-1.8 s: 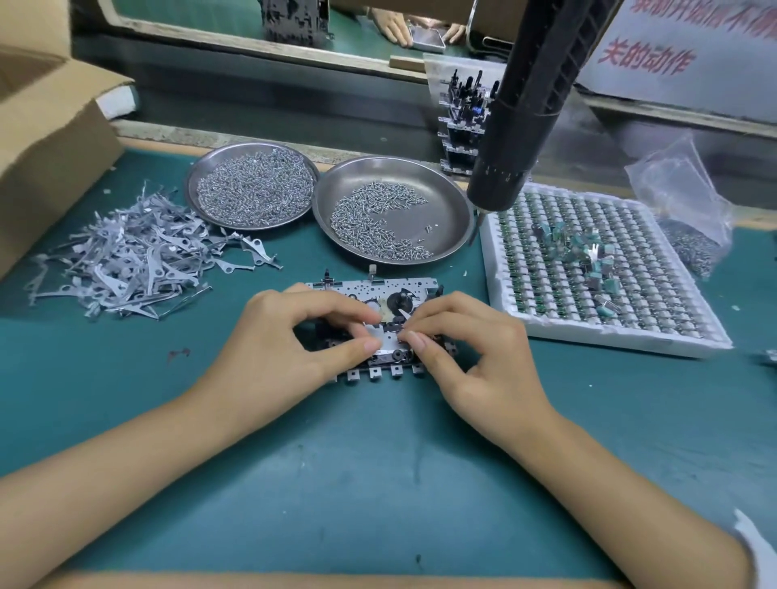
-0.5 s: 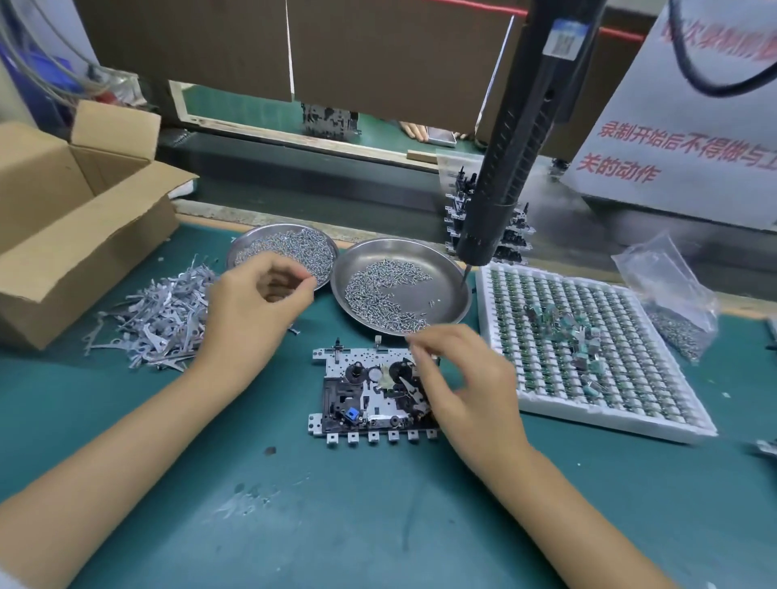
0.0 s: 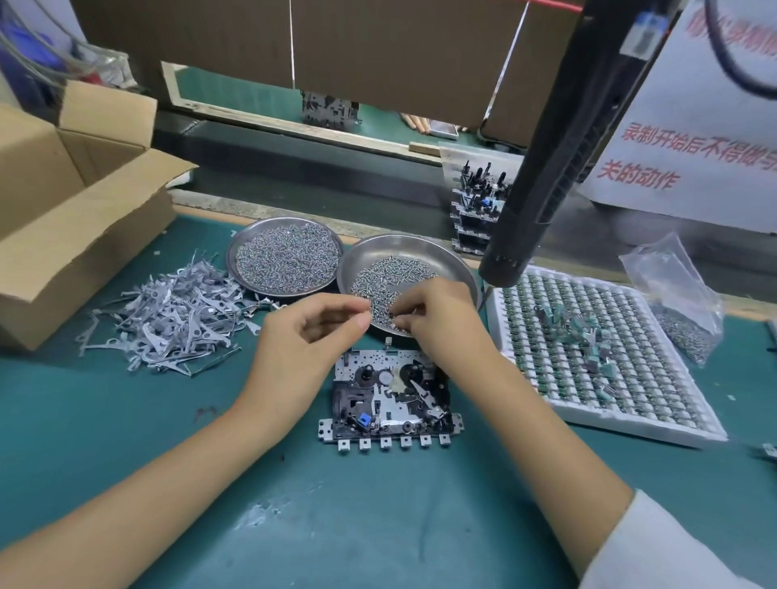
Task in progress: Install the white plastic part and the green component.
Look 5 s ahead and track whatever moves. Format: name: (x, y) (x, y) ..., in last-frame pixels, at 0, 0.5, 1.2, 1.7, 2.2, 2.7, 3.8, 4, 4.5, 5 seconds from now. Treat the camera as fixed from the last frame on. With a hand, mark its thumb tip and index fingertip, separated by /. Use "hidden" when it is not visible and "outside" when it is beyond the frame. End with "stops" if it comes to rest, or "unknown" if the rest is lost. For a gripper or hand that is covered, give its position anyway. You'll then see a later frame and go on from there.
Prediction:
small green and silver component: hidden hidden hidden hidden hidden hidden hidden (547, 324) (428, 337) (408, 343)
tiny silver screw: hidden (408, 298) (386, 322) (397, 328) (395, 329) (398, 335) hidden hidden hidden hidden
left hand: (368, 319)/(371, 305) (385, 336)/(377, 312) (389, 339)/(380, 313) (394, 342)/(386, 318) (396, 339)/(387, 319) (398, 351)/(397, 328) (387, 336)/(387, 317) (390, 340)/(390, 319) (399, 345)/(404, 325) (400, 349)/(411, 328)
right hand: (397, 317)/(392, 314) (406, 299)/(410, 288) (388, 326)/(389, 311) (405, 339)/(401, 318) (403, 344)/(399, 323) (404, 352)/(398, 330) (565, 336)/(547, 315) (560, 332)/(550, 332) (437, 347)/(428, 336) (425, 354)/(412, 336)

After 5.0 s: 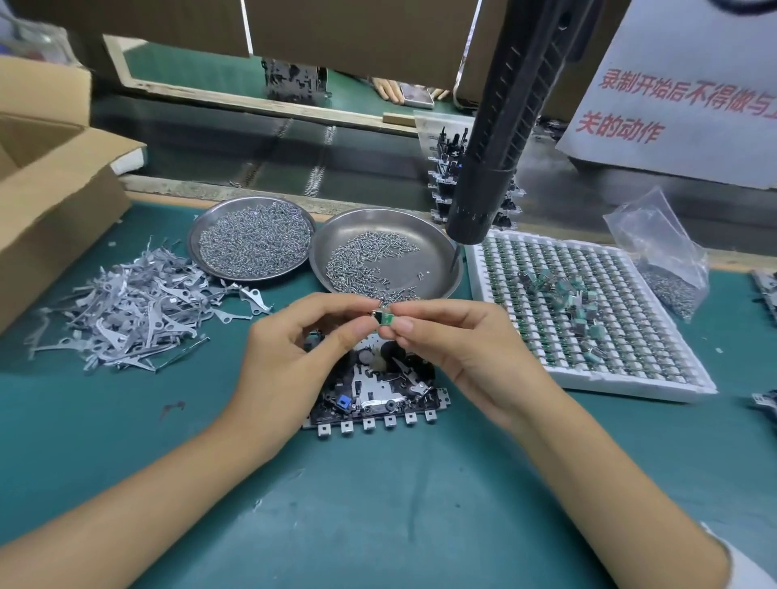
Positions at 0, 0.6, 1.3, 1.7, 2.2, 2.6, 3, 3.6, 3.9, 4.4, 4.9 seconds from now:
black electric screwdriver: (516, 103) (516, 103) (516, 103) (516, 103) (516, 103) (516, 103) (516, 103) (516, 103) (544, 42) (517, 123) (497, 184)
small green and silver component: (384, 317) (383, 311) (376, 323) (378, 333) (375, 388) (374, 390) (372, 396) (381, 393) (379, 399) (380, 396) (373, 397)
left hand: (376, 324)/(385, 301) (378, 325)/(382, 303) (385, 329)/(385, 301) (384, 343)/(384, 308) (347, 328)/(363, 330) (360, 357)/(373, 350) (369, 408)/(377, 379) (377, 414)/(384, 385) (379, 418)/(388, 393) (379, 416)/(386, 389) (379, 413)/(379, 395)
right hand: (403, 328)/(388, 309) (397, 320)/(387, 307) (388, 331)/(374, 312) (383, 343)/(375, 328) (377, 402)/(368, 394) (376, 406)/(367, 400) (380, 411)/(367, 396) (426, 333)/(413, 315) (462, 140)/(572, 62) (419, 169)/(451, 174) (404, 224)/(430, 214)

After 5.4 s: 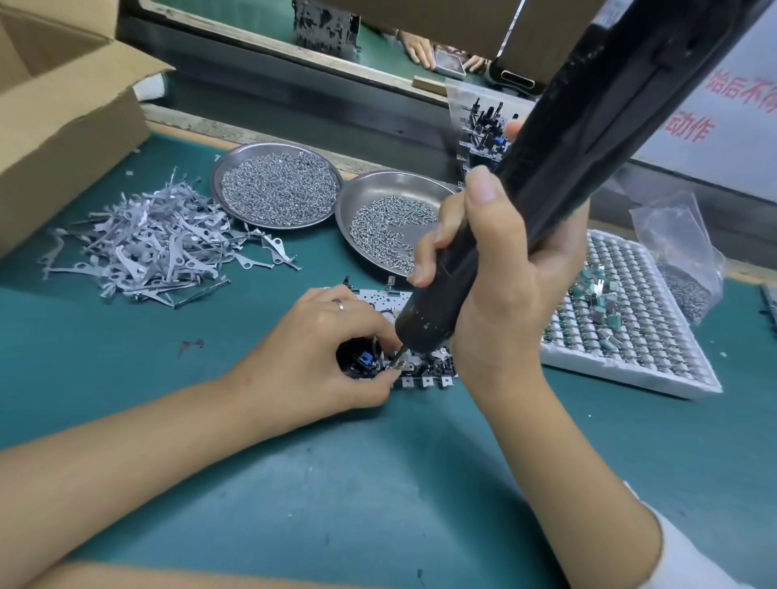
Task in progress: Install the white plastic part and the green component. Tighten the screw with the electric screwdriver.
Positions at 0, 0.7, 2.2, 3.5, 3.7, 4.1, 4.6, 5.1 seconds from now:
black electric screwdriver: (571, 146) (585, 156) (687, 20) stops
metal and black cassette mechanism: (388, 340) (388, 340) (620, 474) outside outside outside hidden hidden
metal and black cassette mechanism: hidden hidden (513, 146) (513, 146) (513, 146) (521, 136) (428, 181) (373, 363)
left hand: (400, 372)/(402, 353) (398, 371)/(405, 351) (358, 270)/(381, 268) (440, 148)/(449, 127) (479, 151)/(483, 138) (489, 135)/(511, 122) (360, 213)/(374, 168) (366, 386)/(349, 341)
right hand: (457, 175)/(494, 171) (490, 171)/(525, 165) (539, 495)/(546, 466) (421, 299)/(405, 271) (429, 296)/(407, 269) (434, 294)/(412, 268) (488, 267)/(505, 214) (360, 391)/(355, 321)

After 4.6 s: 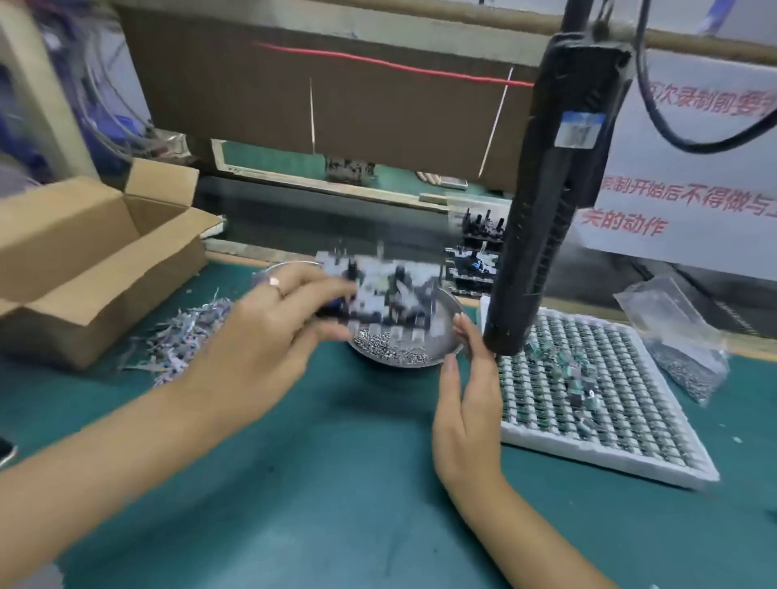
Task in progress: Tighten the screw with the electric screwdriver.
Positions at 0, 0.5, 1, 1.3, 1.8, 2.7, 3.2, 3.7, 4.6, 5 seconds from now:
metal and black cassette mechanism: (380, 295) (346, 441) (352, 418) stops
white forked lever part: hidden hidden hidden hidden (370, 412) (360, 428) stops
left hand: (334, 320)/(345, 287) (339, 463)/(333, 423) (298, 336)/(296, 339) (276, 321)/(291, 336) (360, 410)/(364, 407) (362, 436)/(356, 425) (356, 436)/(359, 419) (359, 433)/(361, 410) (309, 298)/(311, 299) (308, 300)/(308, 305)
right hand: (447, 356)/(456, 312) (337, 468)/(339, 405) (351, 444)/(348, 396) (379, 400)/(362, 383) (380, 406)/(373, 393) (371, 441)/(363, 420) (378, 435)/(366, 416) (389, 409)/(375, 399) (393, 394)/(384, 386) (402, 378)/(390, 364)

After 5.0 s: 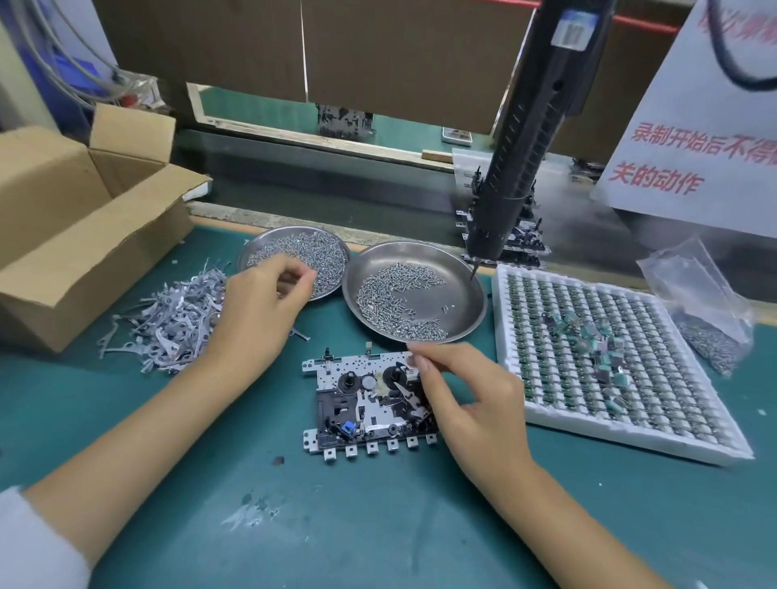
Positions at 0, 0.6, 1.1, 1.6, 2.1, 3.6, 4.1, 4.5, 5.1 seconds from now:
tiny silver screw: hidden hidden hidden hidden hidden hidden (404, 300) (382, 311) (390, 324)
left hand: (311, 271)/(310, 277) (381, 316)/(397, 320) (384, 316)/(402, 316) (378, 318)/(385, 319) (284, 262)/(277, 267) (339, 274)/(341, 296) (373, 318)/(374, 298) (376, 321)/(381, 309) (385, 331)/(390, 319)
right hand: (422, 358)/(408, 344) (384, 321)/(386, 292) (394, 317)/(387, 300) (391, 317)/(379, 320) (382, 318)/(380, 322) (387, 314)/(380, 305) (408, 304)/(401, 292) (392, 318)/(391, 299) (396, 326)/(391, 311)

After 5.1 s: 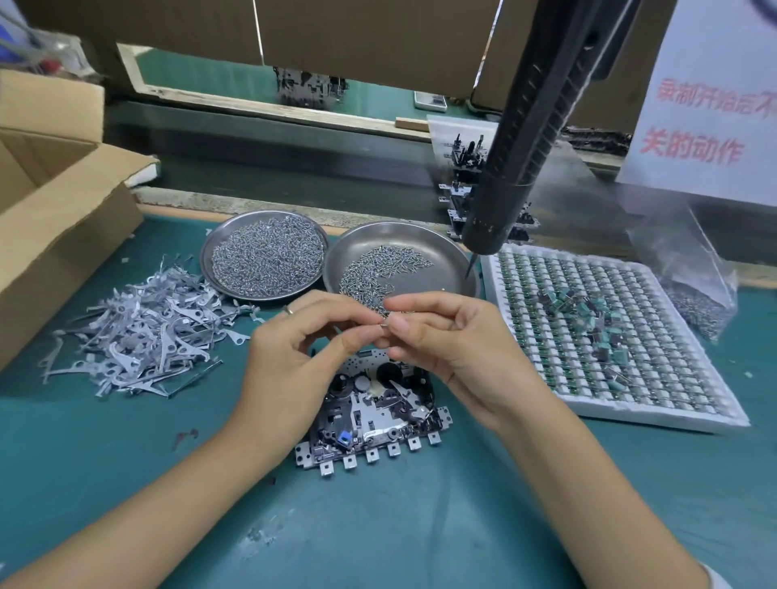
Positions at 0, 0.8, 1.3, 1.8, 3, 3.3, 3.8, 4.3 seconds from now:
small green and silver component: hidden hidden (553, 303) (410, 326) (401, 344) (398, 356) (376, 419) (376, 428)
left hand: (380, 329)/(385, 317) (372, 322)/(381, 304) (373, 321)/(376, 301) (396, 345)/(404, 320) (414, 354)/(403, 319) (406, 371)/(408, 330) (343, 353)/(351, 351) (377, 449)/(382, 399)
right hand: (393, 325)/(384, 306) (522, 296)/(515, 295) (554, 309)/(553, 301) (418, 339)/(420, 317) (406, 357)/(397, 335) (405, 371)/(396, 348) (378, 430)/(366, 422) (383, 439)/(372, 428)

